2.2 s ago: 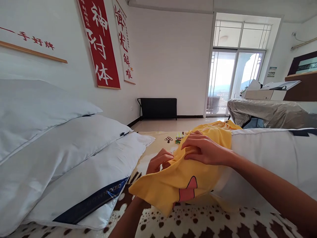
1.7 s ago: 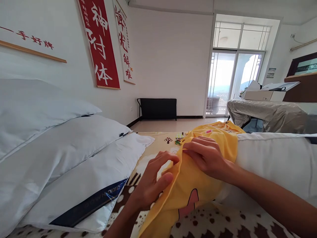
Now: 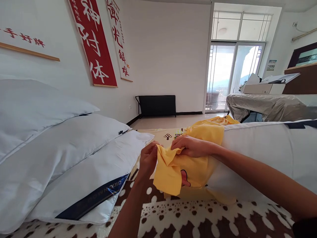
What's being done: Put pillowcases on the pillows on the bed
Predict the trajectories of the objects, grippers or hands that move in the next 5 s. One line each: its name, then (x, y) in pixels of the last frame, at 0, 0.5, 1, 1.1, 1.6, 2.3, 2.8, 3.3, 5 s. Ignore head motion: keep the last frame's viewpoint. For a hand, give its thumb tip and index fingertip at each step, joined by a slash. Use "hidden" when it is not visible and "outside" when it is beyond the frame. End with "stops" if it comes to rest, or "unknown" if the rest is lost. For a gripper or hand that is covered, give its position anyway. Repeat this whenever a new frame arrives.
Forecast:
yellow pillowcase with a red cartoon print: (193, 164) (191, 162) (192, 155) (194, 156) (197, 158) (202, 161) (203, 145) (202, 149) (186, 159)
white pillow with a navy stripe: (258, 159) (256, 160) (257, 162) (258, 162) (259, 162) (276, 167) (287, 164) (279, 158) (232, 144)
right hand: (178, 153)/(178, 159) (172, 151)/(176, 148) (184, 129)/(195, 131) (188, 126)/(199, 130) (181, 136)/(183, 138) (216, 141)/(205, 138) (267, 89)/(272, 104) (229, 126)/(224, 119) (190, 146)/(172, 145)

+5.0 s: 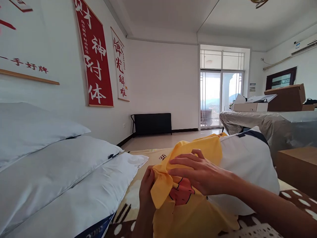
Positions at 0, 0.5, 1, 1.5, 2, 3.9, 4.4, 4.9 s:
yellow pillowcase with a red cartoon print: (188, 188) (181, 189) (184, 190) (189, 189) (190, 192) (198, 190) (214, 195) (196, 185)
white pillow with a navy stripe: (235, 169) (222, 174) (223, 178) (228, 175) (235, 174) (255, 176) (274, 181) (258, 179)
left hand: (155, 170)/(157, 172) (161, 184)/(162, 178) (161, 186)/(163, 179) (167, 191)/(164, 194) (166, 190)/(165, 197) outside/(160, 221) (186, 187)/(174, 182) (171, 184)/(163, 191)
right hand: (192, 173)/(172, 173) (164, 165)/(159, 172) (169, 174)/(159, 159) (173, 174)/(169, 174) (176, 172)/(175, 174) (181, 151)/(185, 160) (196, 140)/(190, 145) (181, 142)/(187, 149)

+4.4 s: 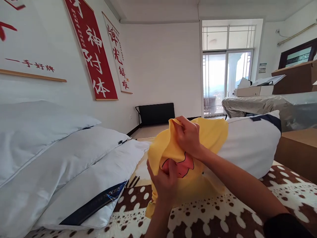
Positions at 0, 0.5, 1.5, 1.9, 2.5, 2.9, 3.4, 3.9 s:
yellow pillowcase with a red cartoon print: (188, 162) (179, 157) (172, 163) (171, 163) (168, 166) (173, 163) (170, 162) (164, 166)
white pillow with a navy stripe: (233, 151) (225, 151) (221, 158) (219, 158) (221, 159) (219, 157) (220, 156) (213, 158)
left hand: (170, 158)/(161, 155) (161, 157)/(154, 161) (145, 161)/(140, 155) unknown
right hand: (175, 123)/(173, 127) (166, 125)/(172, 131) (153, 144)/(155, 148) (155, 147)/(154, 148) (151, 151)/(148, 156) (152, 151)/(156, 151) (148, 149)/(152, 146) (151, 131)/(157, 137)

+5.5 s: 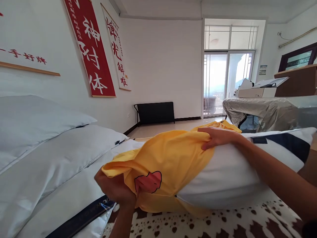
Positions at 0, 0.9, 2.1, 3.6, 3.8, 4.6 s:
yellow pillowcase with a red cartoon print: (166, 165) (165, 135) (187, 160) (189, 163) stops
white pillow with a navy stripe: (230, 171) (247, 166) (238, 172) (238, 175) (241, 174) (242, 173)
right hand: (202, 148)/(199, 141) (211, 125)/(218, 129) (155, 145)/(159, 146) (154, 151)/(153, 152) (154, 148)/(155, 150) (156, 144)/(155, 146)

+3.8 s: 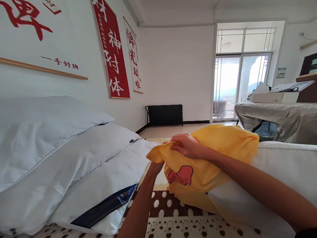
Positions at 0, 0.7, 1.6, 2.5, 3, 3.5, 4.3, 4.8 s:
yellow pillowcase with a red cartoon print: (207, 164) (205, 164) (205, 163) (203, 167) (206, 165) (207, 167) (212, 161) (210, 160)
white pillow with a navy stripe: (265, 182) (265, 181) (267, 180) (265, 184) (269, 181) (272, 181) (275, 187) (274, 184)
left hand: (170, 154)/(167, 150) (169, 158)/(168, 155) (163, 155)/(168, 152) (171, 166)/(173, 164) (173, 150)/(170, 149) (171, 152)/(168, 155) (167, 149)/(167, 151) (170, 154)/(169, 157)
right hand: (172, 147)/(173, 149) (174, 144)/(172, 145) (183, 141)/(180, 144) (184, 139)/(187, 144) (187, 139)/(187, 142) (188, 147)/(187, 151) (179, 156)/(179, 160) (176, 151)/(177, 154)

